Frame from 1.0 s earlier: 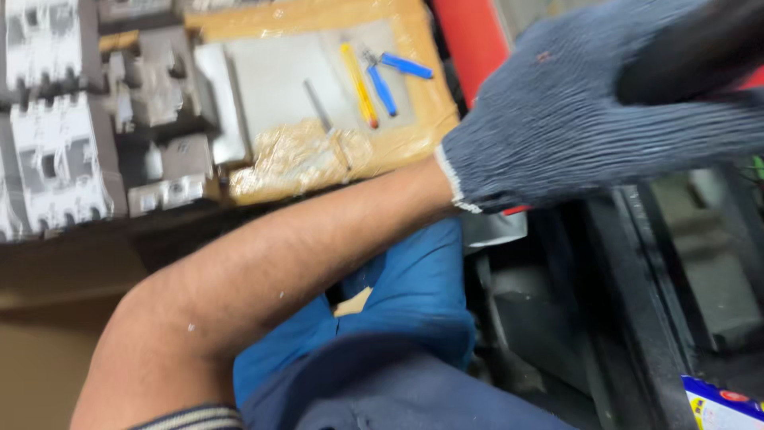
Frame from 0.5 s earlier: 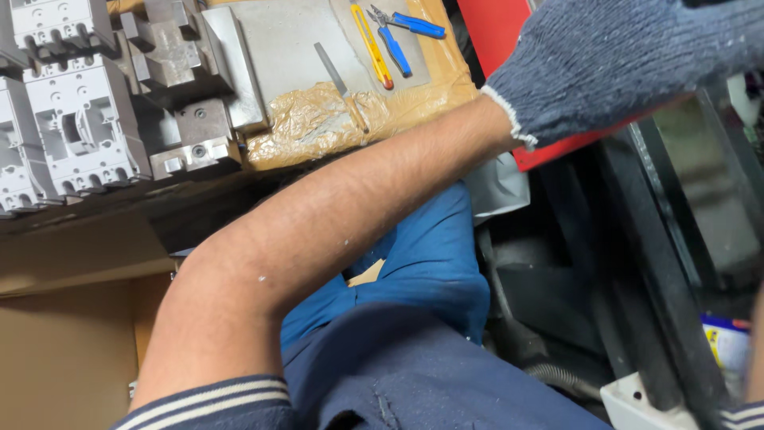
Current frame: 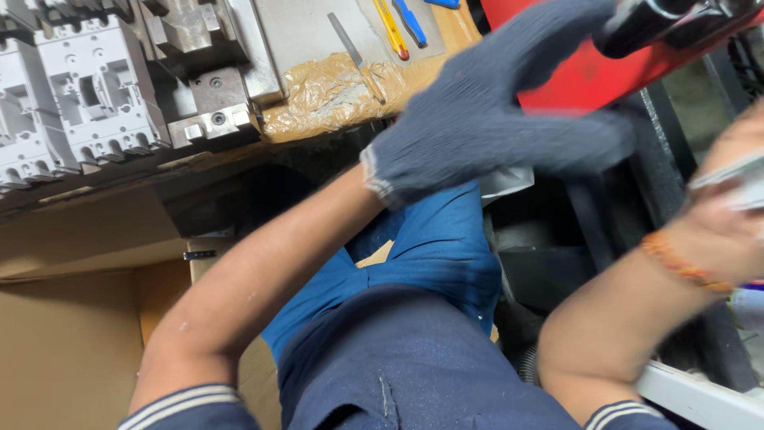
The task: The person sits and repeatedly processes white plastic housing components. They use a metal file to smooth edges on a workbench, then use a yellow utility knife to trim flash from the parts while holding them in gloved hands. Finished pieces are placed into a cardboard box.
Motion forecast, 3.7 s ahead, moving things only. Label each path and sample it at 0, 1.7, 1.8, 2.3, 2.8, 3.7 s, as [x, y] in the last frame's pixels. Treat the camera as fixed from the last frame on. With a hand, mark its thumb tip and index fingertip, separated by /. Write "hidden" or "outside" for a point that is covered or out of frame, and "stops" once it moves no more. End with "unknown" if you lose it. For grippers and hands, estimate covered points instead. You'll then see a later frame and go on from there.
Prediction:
white plastic housing: [738, 185] [397, 265] [398, 267] [358, 231] [354, 242] [312, 222]
left hand: [579, 151]/[574, 15] [416, 262]/[401, 242] [418, 264]/[402, 243] [392, 255]/[359, 202] [323, 226]/[337, 208] [310, 252]/[290, 213]
right hand: outside/[736, 71] [763, 413]/outside [762, 415]/outside [419, 241]/[399, 242] [393, 218]/[380, 208] [377, 191]/[375, 185]

